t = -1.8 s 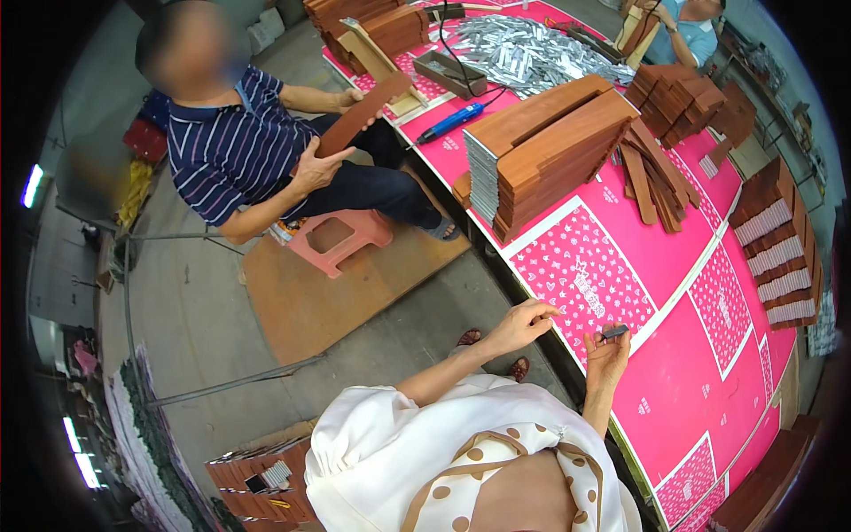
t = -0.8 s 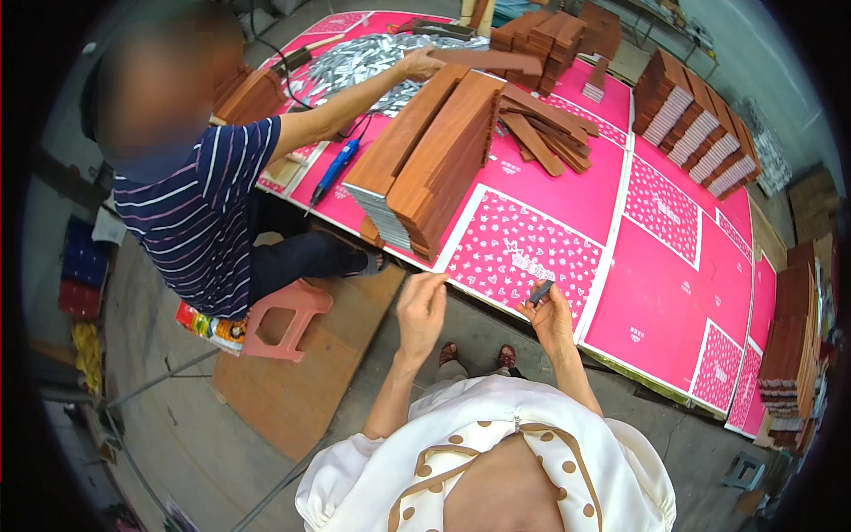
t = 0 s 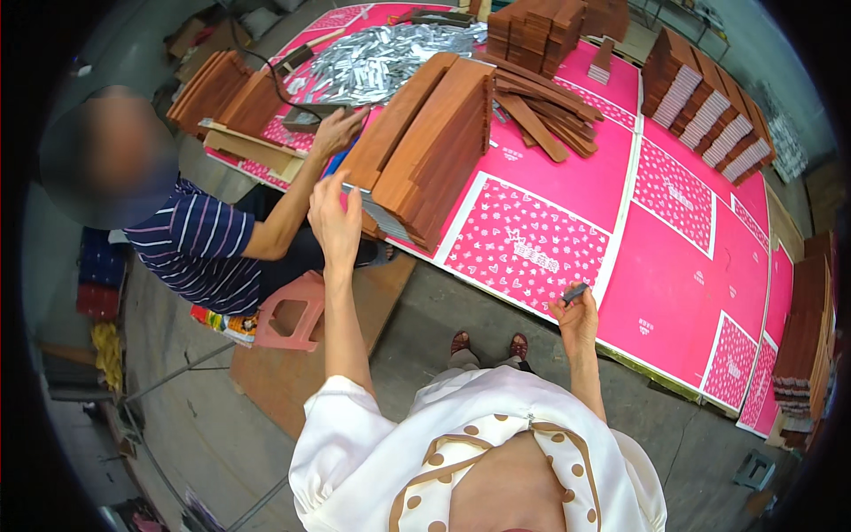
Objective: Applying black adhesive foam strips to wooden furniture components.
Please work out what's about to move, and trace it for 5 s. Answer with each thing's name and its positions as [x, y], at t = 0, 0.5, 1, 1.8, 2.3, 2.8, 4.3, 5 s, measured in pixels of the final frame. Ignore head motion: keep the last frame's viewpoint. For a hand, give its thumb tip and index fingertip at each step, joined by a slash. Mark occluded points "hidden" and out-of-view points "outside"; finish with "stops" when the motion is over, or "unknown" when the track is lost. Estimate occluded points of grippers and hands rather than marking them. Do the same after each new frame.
long notched wooden furniture leg: [396, 113] [401, 108] [394, 110] [341, 185] [525, 224] [679, 334] [741, 472] [757, 490]
black foam strip: [574, 293] [566, 295] [561, 297] [534, 291] [581, 337] [687, 438] [717, 520] [740, 512]
left hand: [354, 191]/[343, 174] [390, 153]/[374, 124] [383, 147]/[353, 119] [312, 250]/[367, 215] [474, 263]/[533, 264] [673, 345]/[678, 348] [742, 467]/[742, 462] [759, 483]/[759, 481]
right hand: [588, 289]/[574, 284] [581, 291]/[567, 286] [578, 293]/[563, 288] [547, 287]/[533, 281] [598, 338]/[578, 325] [694, 443]/[691, 429] [715, 526]/[718, 521] [738, 517]/[740, 512]

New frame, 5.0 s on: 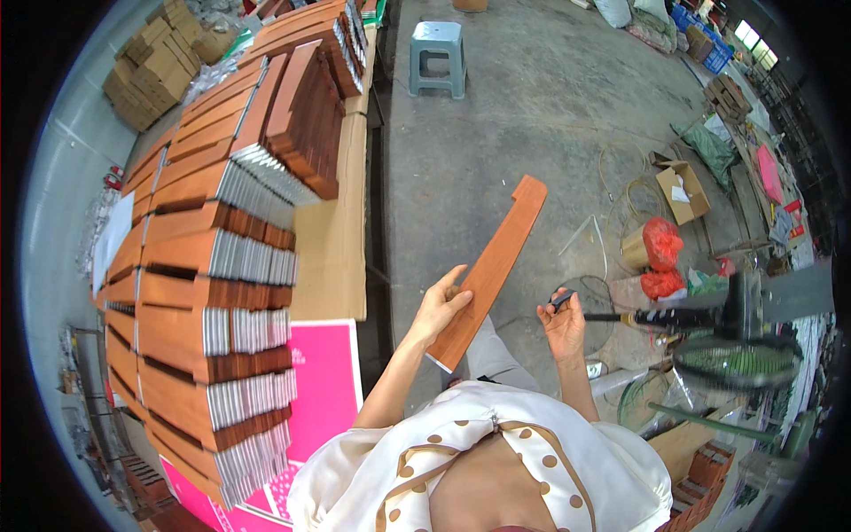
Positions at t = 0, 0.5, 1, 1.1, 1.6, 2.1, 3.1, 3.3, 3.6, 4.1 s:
long notched wooden furniture leg: [489, 273] [425, 120] [421, 31] [418, 25] [363, 37] [344, 56] [340, 48] stops
black foam strip: [561, 299] [473, 91] [485, 34] [485, 32] outside outside outside outside outside outside
left hand: [468, 293]/[463, 271] [417, 132]/[411, 126] [416, 37]/[412, 36] [413, 31]/[409, 30] [371, 35]/[360, 40] [353, 54]/[343, 57] [362, 21]/[356, 19] [374, 13]/[362, 14] [370, 14]/[360, 12] [360, 7]/[356, 11]
right hand: [575, 295]/[560, 291] [484, 83]/[472, 87] [490, 31]/[483, 34] [491, 28]/[485, 31] outside outside outside outside outside outside

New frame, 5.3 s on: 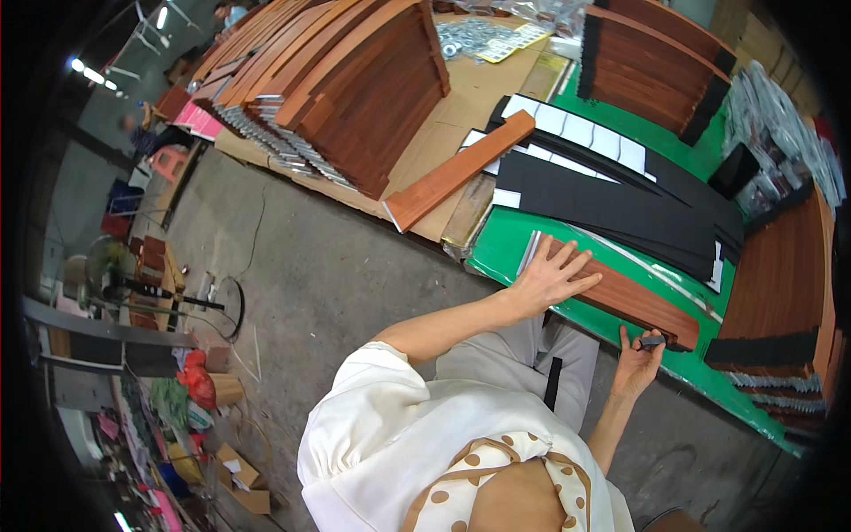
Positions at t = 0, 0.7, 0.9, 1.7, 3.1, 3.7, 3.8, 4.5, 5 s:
black foam strip: [652, 342] [655, 312] [584, 318] [564, 328] [559, 335] [551, 333] [548, 328] [531, 316] [520, 325]
short black foam pad: hidden hidden hidden hidden hidden [552, 316] [549, 313] [573, 318] [537, 323]
left hand: [566, 291]/[597, 274] [578, 294]/[604, 262] [568, 342]/[575, 301] [560, 337]/[562, 318] [546, 338]/[555, 326] [533, 339]/[549, 315] [531, 336]/[545, 309] [512, 322]/[512, 283] [507, 329]/[510, 289]
right hand: [663, 346]/[655, 332] [667, 313]/[658, 302] [592, 318]/[586, 309] [572, 329]/[568, 319] [572, 334]/[563, 328] [558, 340]/[553, 324] [557, 340]/[554, 322] [544, 331]/[549, 311] [528, 334]/[523, 322]

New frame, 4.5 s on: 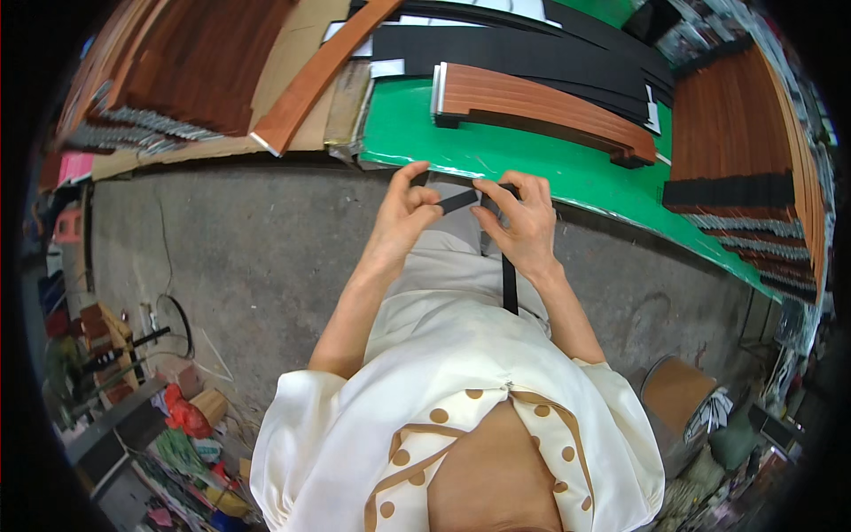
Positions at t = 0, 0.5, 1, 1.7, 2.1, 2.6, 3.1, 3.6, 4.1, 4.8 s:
long notched wooden furniture leg: [319, 70] [319, 70] [319, 70] [333, 67] [482, 161] [519, 167] [519, 167] [514, 167] stops
black foam strip: [457, 201] [448, 215] [439, 195] [526, 188] [646, 215] [637, 243] [611, 196] [600, 192] stops
short black foam pad: [509, 190] [467, 207] [464, 182] [551, 199] [597, 225] [641, 252] [636, 195] [626, 186] stops
left hand: [437, 215]/[424, 170] [435, 224]/[424, 179] [414, 197]/[415, 170] [324, 84]/[304, 73] [415, 168]/[417, 137] [484, 170]/[503, 144] [581, 196]/[583, 180] stops
right hand: [478, 215]/[478, 189] [461, 222]/[450, 210] [459, 195]/[451, 183] [524, 206]/[533, 186] [637, 220]/[641, 209] [631, 248]/[636, 237] [613, 208]/[620, 193] [607, 200]/[611, 188] stops

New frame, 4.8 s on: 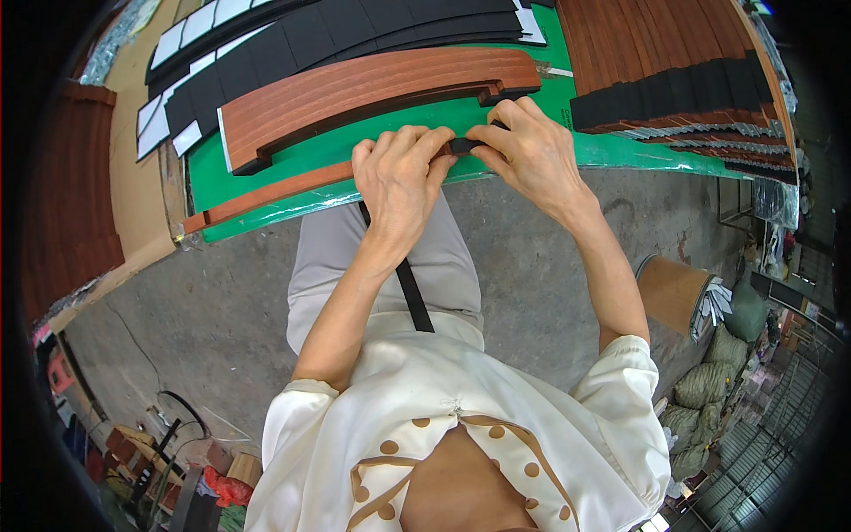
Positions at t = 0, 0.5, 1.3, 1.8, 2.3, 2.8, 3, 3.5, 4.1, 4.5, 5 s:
black foam strip: [463, 146] [470, 144] [471, 145] [470, 146] [473, 147] [472, 146] [479, 146] [480, 146] [470, 145] stops
short black foam pad: [500, 125] [523, 116] [519, 125] [518, 129] [522, 133] [520, 134] [500, 137] [433, 148] [323, 177] [294, 210] [296, 249]
left hand: [451, 160]/[445, 138] [453, 156]/[446, 138] [449, 157]/[446, 140] [447, 159]/[446, 141] [448, 157]/[448, 142] [447, 158]/[450, 142] [446, 159]/[461, 144] [446, 163]/[464, 145] [336, 210]/[296, 189] [301, 224]/[276, 212] [295, 259]/[273, 250]
right hand: [479, 153]/[478, 137] [497, 150]/[494, 124] [495, 151]/[496, 134] [493, 153]/[494, 137] [498, 154]/[498, 138] [495, 155]/[495, 138] [496, 157]/[500, 137] [510, 137]/[509, 120] [392, 160]/[357, 110] [343, 261]/[333, 136] [323, 255]/[296, 215]

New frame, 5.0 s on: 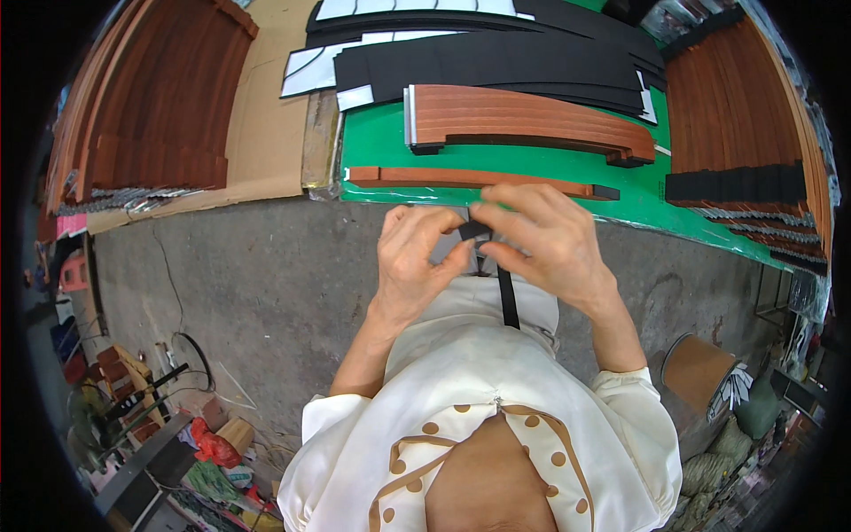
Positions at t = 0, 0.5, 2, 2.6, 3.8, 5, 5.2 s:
long notched wooden furniture leg: [481, 178] [481, 178] [535, 185] [537, 185] [525, 181] [514, 182] [499, 186]
black foam strip: [605, 193] [605, 193] [624, 187] [625, 186] [624, 181] [624, 188] [623, 192]
short black foam pad: [473, 229] [457, 233] [420, 188] [420, 188] [420, 176] [397, 183] [370, 172]
left hand: [458, 239]/[454, 222] [395, 240]/[374, 194] [420, 201]/[411, 177] [419, 201]/[410, 179] [408, 187]/[405, 173] [389, 192]/[383, 172] [361, 185]/[353, 168]
right hand: [495, 241]/[494, 200] [473, 238]/[462, 223] [436, 199]/[423, 182] [434, 197]/[422, 179] [432, 187]/[431, 169] [631, 195]/[630, 183] [630, 199]/[628, 187]

